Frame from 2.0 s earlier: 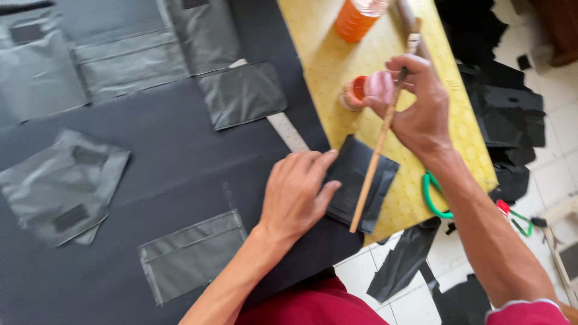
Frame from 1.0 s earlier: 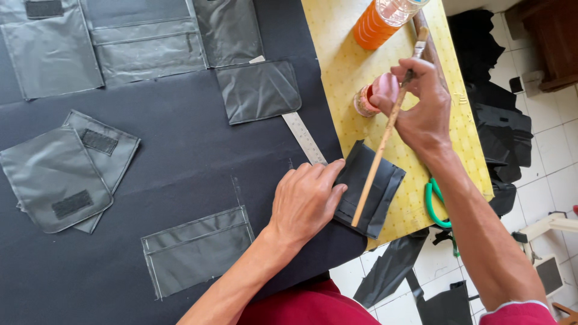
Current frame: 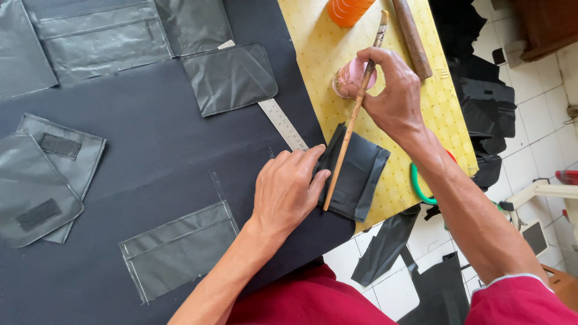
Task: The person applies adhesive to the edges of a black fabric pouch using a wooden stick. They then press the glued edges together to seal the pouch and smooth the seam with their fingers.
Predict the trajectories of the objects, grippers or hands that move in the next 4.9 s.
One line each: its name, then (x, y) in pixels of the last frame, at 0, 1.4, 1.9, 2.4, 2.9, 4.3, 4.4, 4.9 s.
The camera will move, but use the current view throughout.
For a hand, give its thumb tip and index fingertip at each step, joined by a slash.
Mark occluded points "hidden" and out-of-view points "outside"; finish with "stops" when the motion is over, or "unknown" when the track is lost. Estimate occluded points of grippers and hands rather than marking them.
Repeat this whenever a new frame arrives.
black fabric pouch with velcro patch: (352, 173) (352, 173) (321, 191) outside (250, 306) (273, 216) (270, 213) (265, 214)
wooden glue brush stick: (356, 112) (381, 164) stops
left hand: (324, 173)/(320, 150) (323, 176)/(327, 153) (316, 228)/(319, 191) outside outside/(83, 306) (237, 262)/(236, 248) (234, 259)/(233, 245) (232, 258)/(221, 232)
right hand: (342, 84)/(362, 57) (439, 113)/(411, 98) (352, 247)/(371, 217) outside outside (299, 198)/(304, 181) (298, 193)/(305, 178) (288, 198)/(299, 181)

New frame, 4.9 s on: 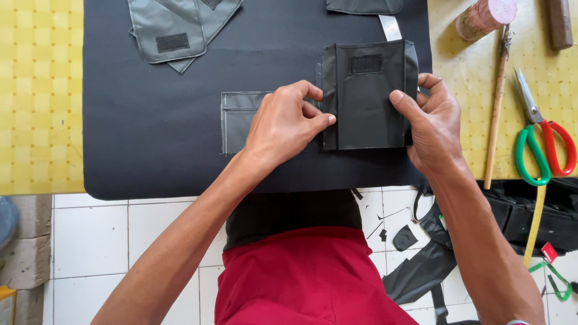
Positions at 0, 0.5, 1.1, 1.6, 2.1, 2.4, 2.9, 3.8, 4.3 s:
black fabric pouch with velcro patch: (369, 96) (368, 96) (366, 97) (365, 96) (365, 96) (364, 96) (362, 96) (336, 97) (338, 99)
left hand: (328, 121)/(321, 100) (326, 120)/(321, 101) (326, 120)/(320, 104) (325, 123)/(319, 105) (326, 130)/(320, 104) (326, 131)/(321, 106) (323, 134)/(316, 94) (323, 147)/(310, 154) (326, 166)/(307, 170)
right hand: (394, 92)/(411, 80) (390, 94)/(411, 81) (390, 95)/(412, 85) (389, 96)/(411, 86) (389, 96)/(411, 84) (389, 96)/(410, 84) (387, 96)/(409, 83) (375, 55)/(378, 42) (315, 66)/(330, 63)

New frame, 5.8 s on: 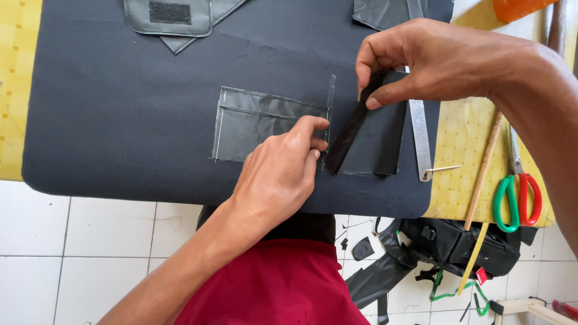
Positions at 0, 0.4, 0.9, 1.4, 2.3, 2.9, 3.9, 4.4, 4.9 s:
black fabric pouch with velcro patch: (372, 126) (372, 133) (377, 144) (530, 141) (387, 123) (379, 118) (372, 114) (373, 113) (367, 114)
left hand: (310, 154)/(323, 127) (327, 164)/(330, 130) (325, 167)/(331, 143) (310, 154)/(316, 122) (320, 187)/(311, 178) (323, 186)/(316, 171) (324, 185)/(322, 165) (326, 181)/(321, 164) (320, 173)/(322, 166)
right hand: (371, 110)/(364, 95) (361, 134)/(349, 104) (378, 138)/(371, 134) (533, 117)/(522, 93) (355, 123)/(355, 122) (348, 118)/(348, 122) (345, 119)/(341, 123) (343, 118)/(339, 120) (335, 114)/(339, 111)

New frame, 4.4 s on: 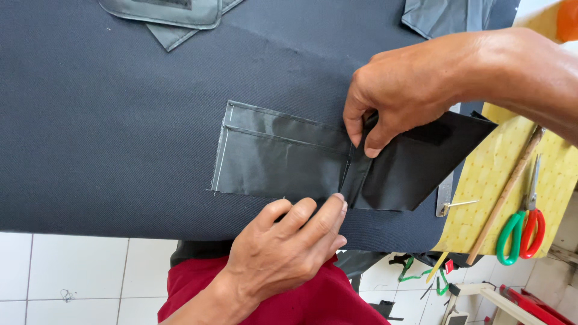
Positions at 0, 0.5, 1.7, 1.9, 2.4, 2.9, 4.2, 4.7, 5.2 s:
black fabric pouch with velcro patch: (412, 157) (404, 156) (398, 155) (397, 154) (398, 155) (394, 153) (394, 152) stops
left hand: (346, 234)/(341, 208) (341, 225)/(341, 209) (343, 230)/(342, 209) (343, 229)/(341, 209) (362, 204)/(355, 176) (360, 202)/(347, 181) (356, 207)/(349, 175) stops
right hand: (373, 153)/(365, 149) (362, 144)/(366, 139) (360, 144)/(364, 133) (360, 143)/(363, 133) (365, 136)/(363, 132) (380, 116)/(362, 89) (379, 109)/(371, 88) (377, 97)/(377, 93) (375, 95)/(377, 90)

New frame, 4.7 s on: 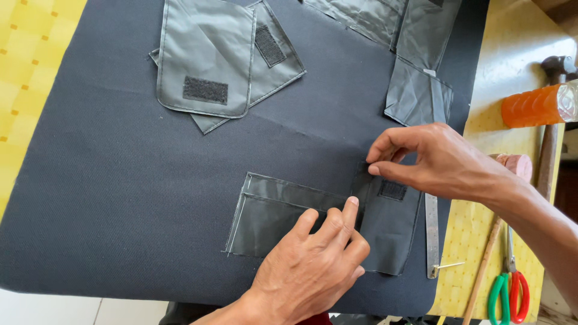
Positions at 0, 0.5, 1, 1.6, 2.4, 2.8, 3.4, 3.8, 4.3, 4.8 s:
black fabric pouch with velcro patch: (386, 217) (384, 216) (387, 216) (387, 216) (387, 216) (389, 215) (390, 219) (390, 232) (396, 236) (415, 249)
left hand: (356, 266)/(350, 236) (357, 266)/(351, 236) (361, 268)/(353, 233) (366, 267)/(353, 233) (368, 263)/(352, 237) (362, 268)/(352, 232) (346, 253)/(340, 258) (331, 246)/(336, 253) (332, 248)/(336, 255) (362, 253)/(375, 244)
right hand: (371, 171)/(370, 168) (369, 169)/(370, 165) (371, 171)/(373, 164) (370, 169)/(369, 160) (361, 176)/(365, 156) (356, 187)/(361, 151) (356, 214)/(356, 151) (352, 234)/(346, 150) (349, 255)/(345, 173) (445, 233)/(446, 206)

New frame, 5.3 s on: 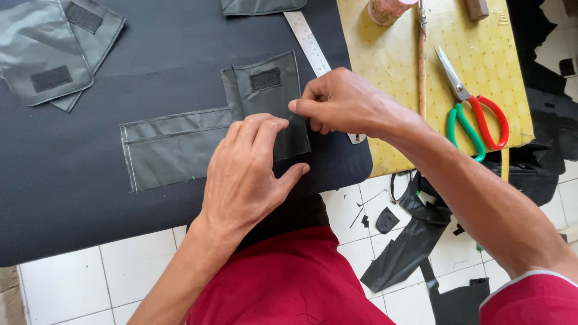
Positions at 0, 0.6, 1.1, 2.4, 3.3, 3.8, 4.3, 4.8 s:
left hand: (302, 169)/(283, 126) (281, 140)/(280, 144) (291, 142)/(284, 142) (297, 140)/(297, 141) (299, 149)/(302, 149) (302, 149)/(304, 149) stops
right hand: (292, 106)/(313, 124) (288, 96)/(293, 116) (290, 110)/(292, 117) (290, 109)/(300, 119) (300, 117)/(314, 125) (303, 118)/(317, 128) stops

